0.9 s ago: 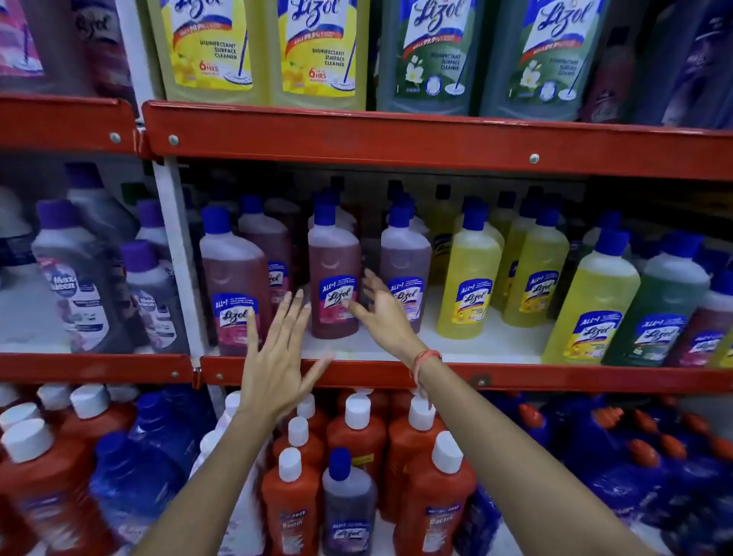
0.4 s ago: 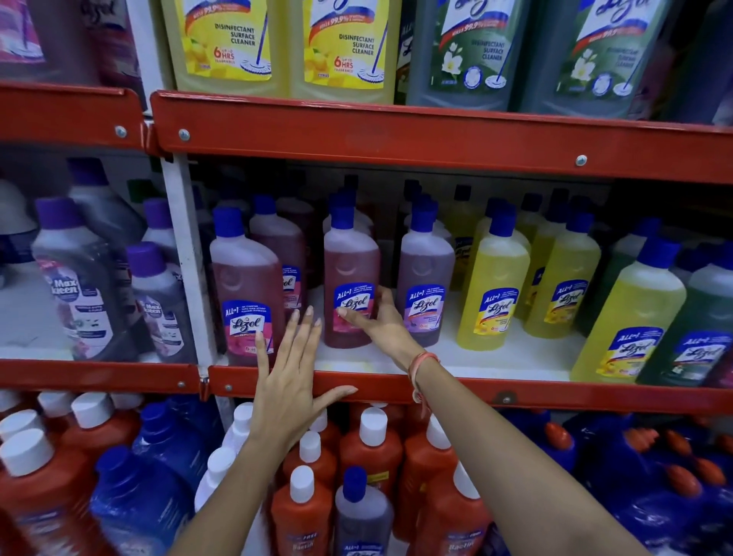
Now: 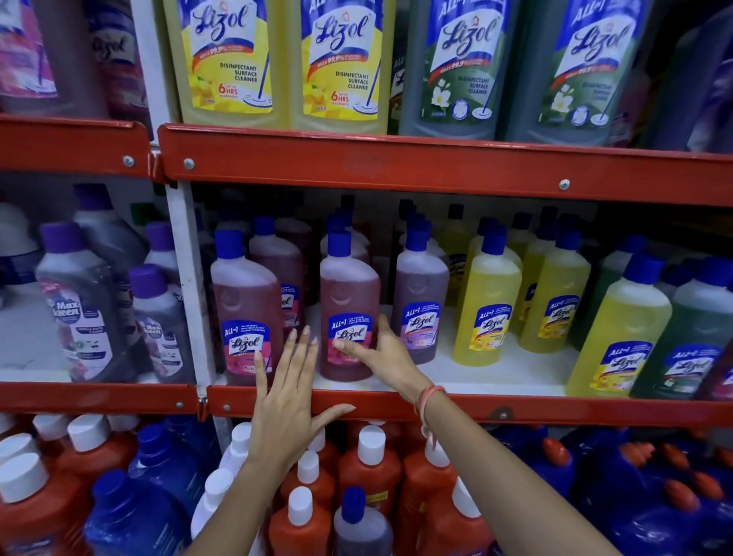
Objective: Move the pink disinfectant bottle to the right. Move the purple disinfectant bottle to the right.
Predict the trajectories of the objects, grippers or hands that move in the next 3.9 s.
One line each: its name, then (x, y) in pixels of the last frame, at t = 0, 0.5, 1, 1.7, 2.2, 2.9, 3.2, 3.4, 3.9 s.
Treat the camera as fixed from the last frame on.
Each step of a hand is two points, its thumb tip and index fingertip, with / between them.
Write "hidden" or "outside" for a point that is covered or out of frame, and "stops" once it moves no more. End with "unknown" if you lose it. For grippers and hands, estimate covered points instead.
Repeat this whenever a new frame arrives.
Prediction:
purple Lizol disinfectant bottle: (419, 302) (419, 302) (419, 302) (418, 307) (430, 325) stops
yellow Lizol disinfectant bottle: (488, 304) (488, 304) (488, 304) (488, 304) (488, 304) (488, 304) (488, 304) (488, 306) (498, 322)
left hand: (352, 398)/(311, 345) (351, 398)/(310, 351) (352, 398)/(308, 353) (352, 397)/(309, 350) (353, 397)/(308, 353) (350, 400)/(308, 362) (346, 398)/(304, 358) stops
right hand: (337, 341)/(361, 321) (337, 359)/(360, 335) (407, 330)/(428, 314) (409, 334)/(427, 316) (420, 359)/(430, 336) (488, 348)/(499, 332) (490, 327)/(510, 312) (479, 326)/(493, 317) (492, 347)/(496, 330)

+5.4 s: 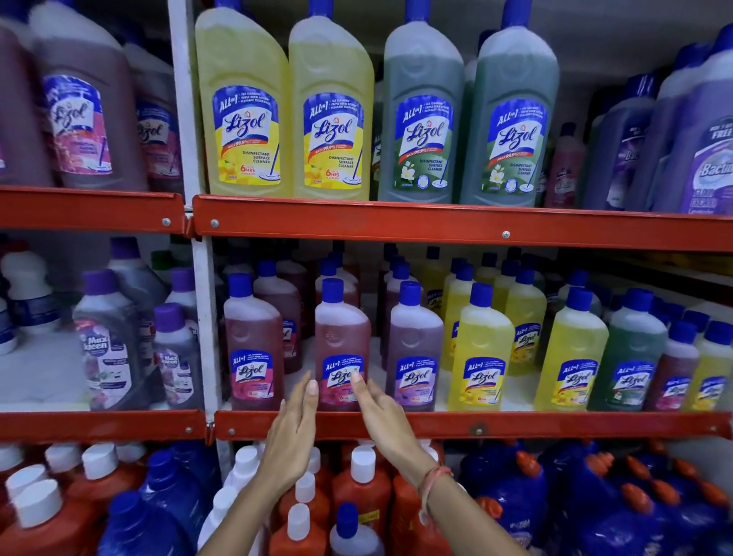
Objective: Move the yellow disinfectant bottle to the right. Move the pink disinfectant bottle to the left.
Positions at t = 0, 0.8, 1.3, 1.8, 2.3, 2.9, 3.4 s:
yellow Lizol disinfectant bottle: (481, 353) (481, 353) (481, 353) (481, 353) (481, 353) (483, 349) (498, 350)
left hand: (312, 384)/(315, 365) (312, 385)/(316, 367) (377, 380)/(373, 361) (416, 381)/(394, 357) (425, 386)/(400, 362) (488, 361)/(458, 352) (487, 356)/(489, 353)
right hand: (353, 371)/(354, 373) (364, 376)/(363, 374) (428, 374)/(436, 362) (430, 373)/(444, 356) (435, 378)/(449, 358) (515, 368)/(515, 356) (527, 363)/(525, 349)

